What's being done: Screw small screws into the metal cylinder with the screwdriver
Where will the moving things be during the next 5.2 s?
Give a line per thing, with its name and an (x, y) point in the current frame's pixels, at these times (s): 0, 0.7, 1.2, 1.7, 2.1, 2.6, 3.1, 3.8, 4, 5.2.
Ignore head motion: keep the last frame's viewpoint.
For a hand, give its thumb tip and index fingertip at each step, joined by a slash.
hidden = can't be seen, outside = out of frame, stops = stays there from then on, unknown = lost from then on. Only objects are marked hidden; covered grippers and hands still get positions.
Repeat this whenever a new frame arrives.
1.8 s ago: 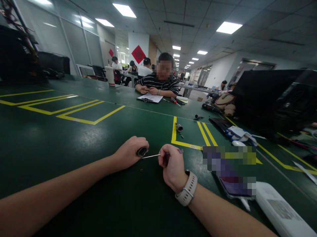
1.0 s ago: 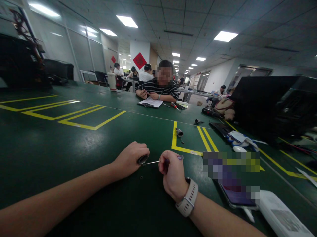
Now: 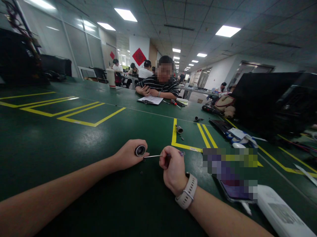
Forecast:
metal cylinder: (140, 151) (140, 151) (141, 152) (131, 135) (126, 133) (128, 133) (143, 139) (144, 154) (146, 157) (160, 184)
purple-handled screwdriver: (165, 155) (166, 154) (167, 156) (157, 153) (141, 171) (176, 217) (155, 221) (183, 175) (182, 175) (181, 180)
left hand: (148, 155)/(143, 155) (151, 158)/(144, 156) (152, 161)/(144, 157) (145, 137)/(137, 139) (139, 133)/(131, 135) (142, 133)/(135, 138) (148, 140)/(151, 139) (148, 160)/(151, 147) (149, 162)/(153, 150) (164, 191)/(167, 173)
right hand: (165, 151)/(164, 158) (166, 150)/(164, 157) (164, 152)/(163, 160) (150, 152)/(147, 153) (133, 176)/(126, 173) (170, 220)/(158, 226) (156, 218)/(141, 217) (174, 176)/(171, 185) (174, 176)/(171, 187) (173, 182)/(171, 191)

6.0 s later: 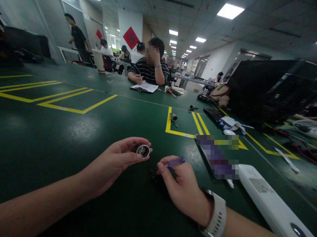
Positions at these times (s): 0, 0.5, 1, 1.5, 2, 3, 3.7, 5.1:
metal cylinder: (143, 152) (143, 155) (140, 158) (138, 156) (141, 155) (144, 158) stops
purple-handled screwdriver: (170, 165) (173, 183) (165, 191) (179, 159) (174, 159) (171, 185) (176, 167) (174, 172)
left hand: (147, 155)/(150, 144) (145, 159)/(152, 145) (146, 156)/(150, 150) (145, 154)/(148, 150) (144, 154)/(148, 146) (150, 160)/(152, 150) (148, 162)/(152, 150) (147, 158)/(151, 148)
right hand: (161, 165)/(158, 171) (158, 180)/(152, 174) (152, 186)/(144, 179) (171, 156)/(167, 163) (165, 156)/(163, 165) (158, 179)/(149, 177) (164, 165)/(156, 167) (162, 168)/(152, 165)

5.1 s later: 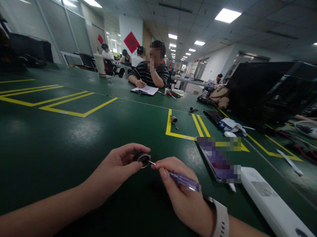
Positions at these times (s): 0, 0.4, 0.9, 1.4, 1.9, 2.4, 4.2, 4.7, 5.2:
metal cylinder: (144, 161) (141, 163) (141, 163) (142, 159) (143, 160) (144, 158) (142, 152) (137, 145) (135, 140)
purple-handled screwdriver: (175, 176) (170, 195) (166, 204) (180, 157) (176, 163) (182, 158) hidden hidden (200, 181)
small screw: (156, 186) (156, 186) (156, 186) (156, 186) (156, 186) (151, 164) hidden hidden hidden
left hand: (148, 162)/(151, 151) (147, 163)/(148, 156) (147, 163)/(150, 155) (148, 160)/(148, 150) (148, 160)/(149, 151) (148, 160)/(149, 151) (146, 156)/(147, 146) (144, 153)/(142, 140) (139, 147)/(138, 135)
right hand: (162, 172)/(153, 169) (156, 185)/(145, 181) (153, 188)/(143, 186) (172, 156)/(170, 163) (166, 163)/(165, 173) (172, 155)/(168, 159) unknown

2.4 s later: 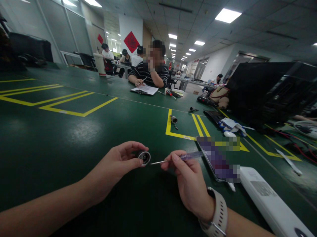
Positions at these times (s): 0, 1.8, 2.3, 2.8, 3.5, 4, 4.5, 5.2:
metal cylinder: (144, 158) (141, 152) (137, 145) (135, 140) (136, 132) (138, 134) (140, 139) (140, 138)
purple-handled screwdriver: (181, 158) hidden hidden (199, 181) (163, 137) (163, 143) stops
left hand: (148, 159)/(149, 151) (146, 156)/(147, 145) (143, 153)/(141, 140) (139, 146)/(138, 135) (144, 135)/(141, 129) (147, 135)/(141, 137) (146, 138)/(143, 143) (147, 137)/(143, 141)

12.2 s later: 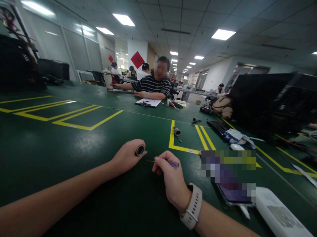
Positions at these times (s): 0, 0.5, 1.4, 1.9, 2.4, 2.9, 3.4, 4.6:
purple-handled screwdriver: (165, 163) (162, 165) (161, 163) (160, 159) (160, 159) (160, 159) (159, 163) (161, 160)
right hand: (156, 158)/(156, 164) (153, 160)/(152, 165) (152, 159)/(148, 161) (159, 155)/(153, 158) (161, 154)/(155, 157) (160, 155)/(154, 158) (158, 157)/(152, 162) (163, 155)/(157, 157)

